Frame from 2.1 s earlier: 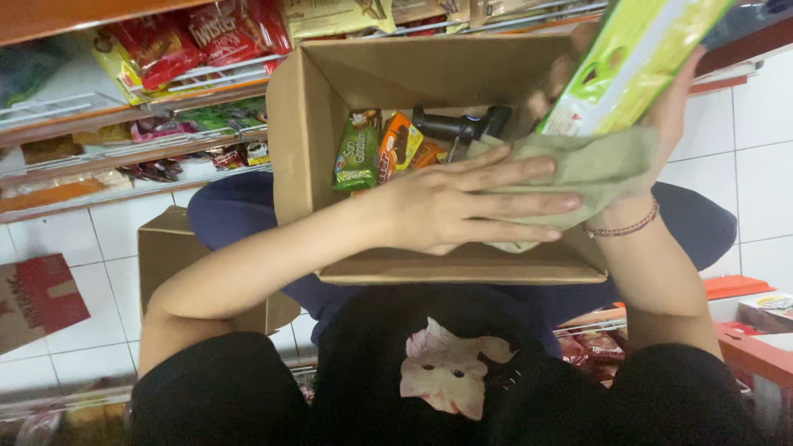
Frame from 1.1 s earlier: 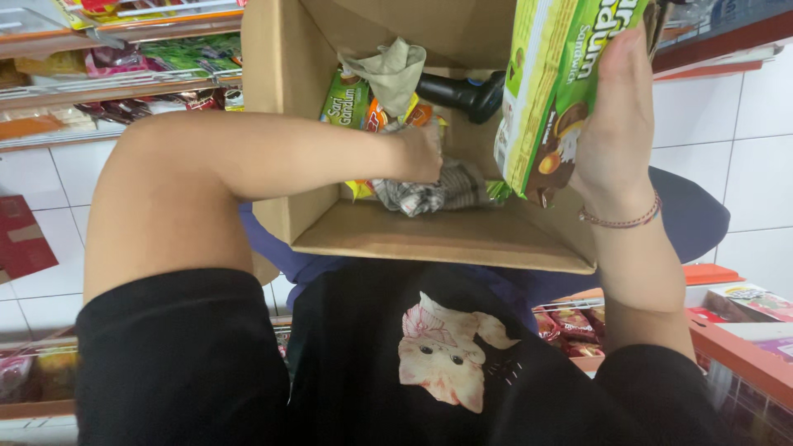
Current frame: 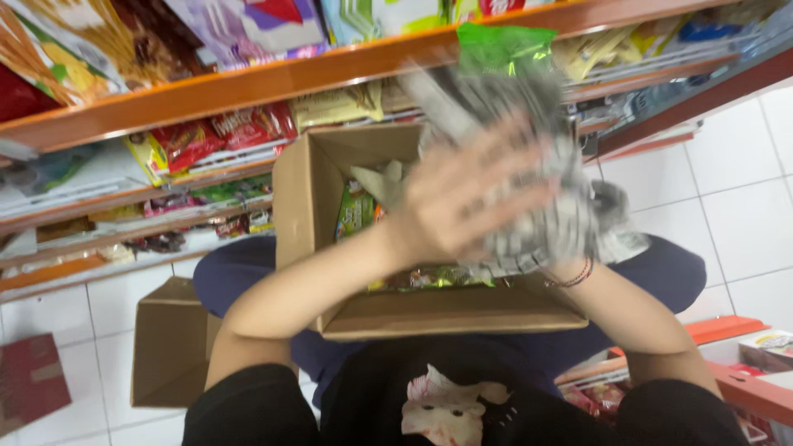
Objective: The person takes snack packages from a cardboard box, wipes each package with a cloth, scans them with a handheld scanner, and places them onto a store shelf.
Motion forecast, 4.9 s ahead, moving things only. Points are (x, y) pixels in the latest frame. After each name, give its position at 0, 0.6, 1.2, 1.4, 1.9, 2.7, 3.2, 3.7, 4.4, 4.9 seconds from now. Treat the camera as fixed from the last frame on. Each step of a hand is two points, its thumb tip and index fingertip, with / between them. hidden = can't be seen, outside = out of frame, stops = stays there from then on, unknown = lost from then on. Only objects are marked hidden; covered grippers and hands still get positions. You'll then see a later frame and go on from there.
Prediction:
green Sari Gandum sandwich biscuit pack: (508, 81) (516, 110) (507, 114) (491, 160) (622, 125) (504, 158) (508, 136) (488, 192) (683, 152) (621, 159)
black and white checkered cloth: (514, 180) (517, 183) (528, 201) (478, 115) (452, 226) (483, 218) (501, 197) (428, 136) (432, 241) (428, 267)
left hand: (528, 219)/(555, 192) (522, 269)/(559, 249) (537, 214)/(565, 211) (508, 183)/(506, 144) (455, 273)/(461, 249) (490, 262)/(518, 270) (522, 271)/(550, 245) (475, 196)/(496, 183) (431, 278)/(463, 267) (443, 217)/(448, 206)
right hand: (541, 160)/(493, 142) (536, 162)/(486, 149) (526, 163)/(485, 141) (526, 165)/(489, 141) (600, 203)/(547, 128) (531, 194)/(492, 155) (542, 180)/(501, 148) (484, 214)/(461, 179) (706, 186)/(648, 136) (679, 171)/(582, 134)

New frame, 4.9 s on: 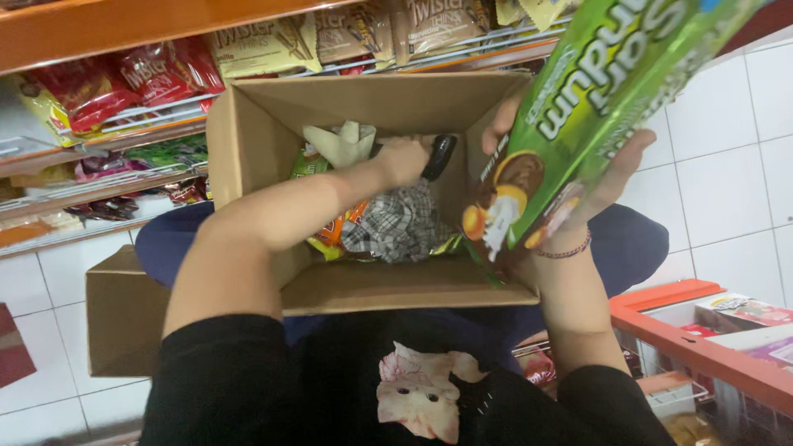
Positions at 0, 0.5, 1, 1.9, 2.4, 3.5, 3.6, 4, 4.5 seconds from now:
green Sari Gandum sandwich biscuit pack: (595, 111) (502, 114) (633, 106) (545, 98) (559, 102) (503, 141) (500, 134) (489, 107) outside
black handheld barcode scanner: (434, 156) (428, 153) (490, 130) (543, 236) (547, 240) hidden hidden hidden hidden
left hand: (416, 173)/(422, 161) (415, 167)/(419, 144) (469, 189)/(469, 143) (450, 270)/(467, 229) (448, 276)/(478, 232) (452, 164)/(440, 138) (470, 166)/(469, 111) (495, 166)/(495, 97) (692, 68)/outside
right hand: (660, 127)/(553, 79) (554, 133)/(497, 88) (641, 155)/(648, 50) (550, 115)/(567, 32) (563, 117)/(574, 39) (503, 161)/(531, 95) (498, 163)/(527, 96) (499, 201)/(544, 93) (681, 218)/(679, 146)

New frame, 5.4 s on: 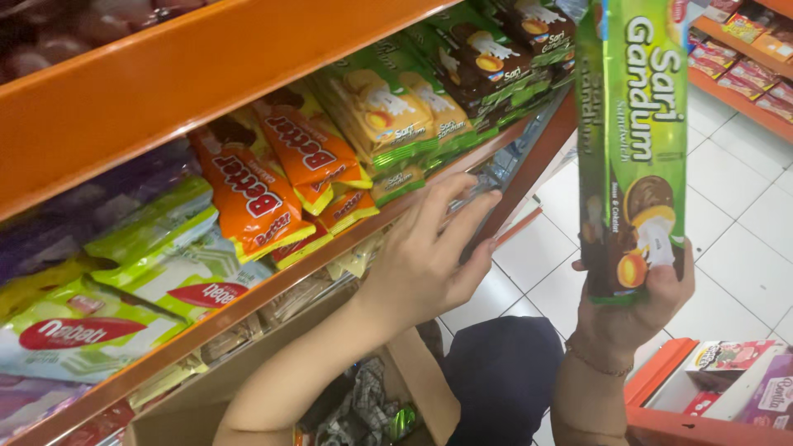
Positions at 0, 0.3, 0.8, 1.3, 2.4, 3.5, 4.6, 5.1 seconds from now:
green Sari Gandum sandwich biscuit pack: (634, 142) (673, 111) (627, 101) (642, 64) (635, 26) outside hidden hidden
left hand: (488, 245)/(490, 195) (530, 203)/(533, 147) (558, 146)/(555, 65) (559, 150)/(553, 74) (571, 153)/(574, 72) (569, 157)/(571, 88) (350, 373)/(348, 329) (304, 358)/(301, 341)
right hand: (669, 262)/(646, 208) (689, 217)/(669, 185) (659, 193)/(664, 164) (728, 137)/(659, 123) (666, 106)/(715, 96) (576, 86)/(614, 57) (359, 326)/(352, 303) (311, 349)/(303, 338)

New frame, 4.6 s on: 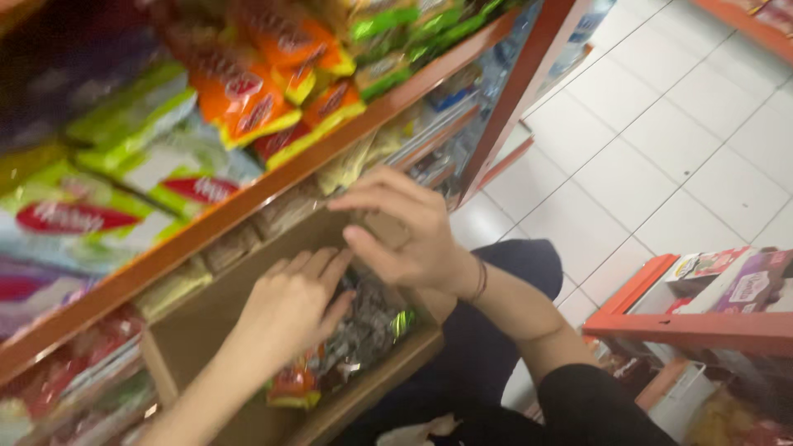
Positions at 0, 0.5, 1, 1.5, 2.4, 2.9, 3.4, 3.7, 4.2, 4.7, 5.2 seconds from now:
pale green cloth: hidden hidden (203, 352) (203, 352) (211, 329) (206, 335) (115, 433) outside outside outside outside
black and white checkered cloth: (365, 325) (365, 325) (359, 315) (297, 276) (230, 365) stops
orange and yellow Better biscuit pack: (295, 378) (295, 378) (295, 378) (295, 378) (295, 378) (295, 378) (295, 378) (295, 378) (295, 378) (309, 369) (286, 341)
left hand: (348, 299)/(342, 257) (304, 309)/(299, 294) (355, 337)/(369, 322) (336, 273)/(332, 267) (277, 310)/(280, 286) (273, 313)/(275, 298) (265, 337)/(254, 323) (251, 339)/(227, 332) (250, 362)/(229, 349) (221, 346)/(198, 310) (221, 327)/(212, 289)
right hand: (351, 232)/(341, 208) (309, 289)/(299, 279) (321, 289)/(317, 279) (314, 295)/(310, 289) (313, 328)/(308, 320) (314, 331)/(307, 323) (324, 342)/(317, 331) (334, 345)/(328, 335) (289, 338)/(278, 338) (309, 328)/(297, 328) (310, 327)/(297, 337)

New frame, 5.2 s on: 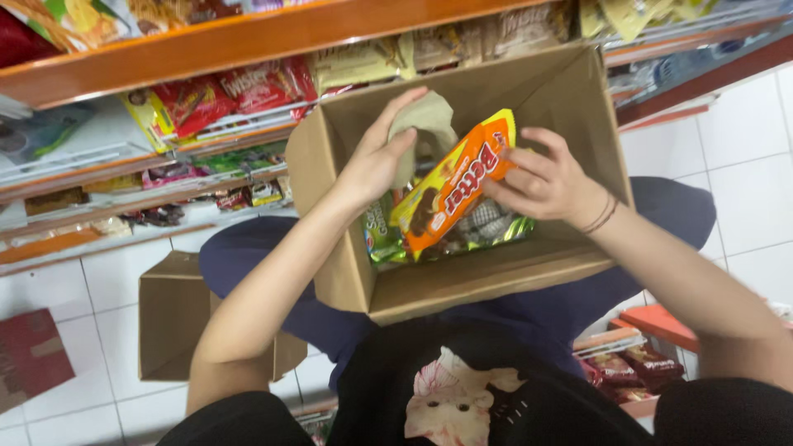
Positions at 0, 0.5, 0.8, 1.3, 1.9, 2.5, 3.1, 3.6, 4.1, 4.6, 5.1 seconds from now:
pale green cloth: (421, 126) (538, 64) (553, 61) (629, 83) (647, 122) (563, 90) (562, 103) (528, 184) (390, 42) (368, 200) (390, 196)
black and white checkered cloth: (487, 223) (487, 223) (487, 223) (487, 223) (487, 223) (487, 223) (487, 223) (487, 223) (487, 223) (487, 223) (478, 195)
orange and yellow Better biscuit pack: (456, 183) (575, 141) (563, 140) (650, 46) (761, 34) outside (615, 69) (567, 69) (527, 135) (579, 163) (593, 172)
left hand: (417, 132)/(428, 86) (554, 137)/(535, 19) (531, 110)/(531, 38) (563, 170)/(599, 112) (549, 205)/(606, 168) (551, 187)/(531, 68) (539, 193)/(561, 137) (505, 253)/(538, 219) (385, 91)/(379, 31) (395, 234)/(393, 226) (464, 212)/(504, 205)
right hand: (491, 182)/(482, 184) (598, 127)/(595, 66) (590, 115)/(527, 101) (586, 90)/(563, 38) (764, 68)/(680, 12) (722, 24)/outside (597, 103)/(545, 53) (589, 72)/(502, 57) (561, 113)/(495, 75) (602, 139)/(563, 131) (616, 154)/(583, 145)

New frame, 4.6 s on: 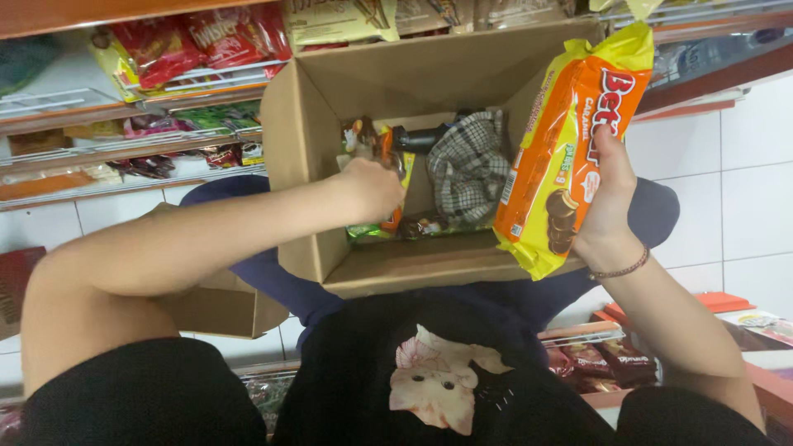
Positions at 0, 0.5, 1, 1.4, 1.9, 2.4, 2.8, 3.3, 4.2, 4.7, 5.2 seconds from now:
pale green cloth: (353, 167) (372, 166) (403, 163) (450, 159) stops
black and white checkered cloth: (468, 167) (475, 173) (552, 124) (638, 154) (635, 217) (612, 233) (486, 173) (483, 213) (550, 230) (549, 185) (481, 64)
orange and yellow Better biscuit pack: (572, 151) (583, 165) (605, 159) (601, 136) (588, 95) (575, 97) (757, 68) (650, 102) (591, 81) (533, 102) (508, 199)
left hand: (380, 207)/(379, 198) (458, 190)/(501, 186) (494, 142)/(543, 100) (593, 253)/(640, 162) (535, 231)/(562, 229) (537, 254)/(563, 259) (459, 208)/(465, 167) (483, 235)/(493, 144) (503, 263)/(550, 260) (523, 212)/(534, 201) (471, 109)/(479, 62)
right hand: (608, 125)/(568, 112) (621, 144)/(588, 130) (637, 150)/(598, 116) (625, 129)/(570, 73) (618, 110)/(553, 77) (622, 115)/(545, 88) outside/(746, 6) (751, 105)/(671, 12) (656, 85)/(566, 59) (563, 128)/(526, 85) (555, 177)/(526, 126)

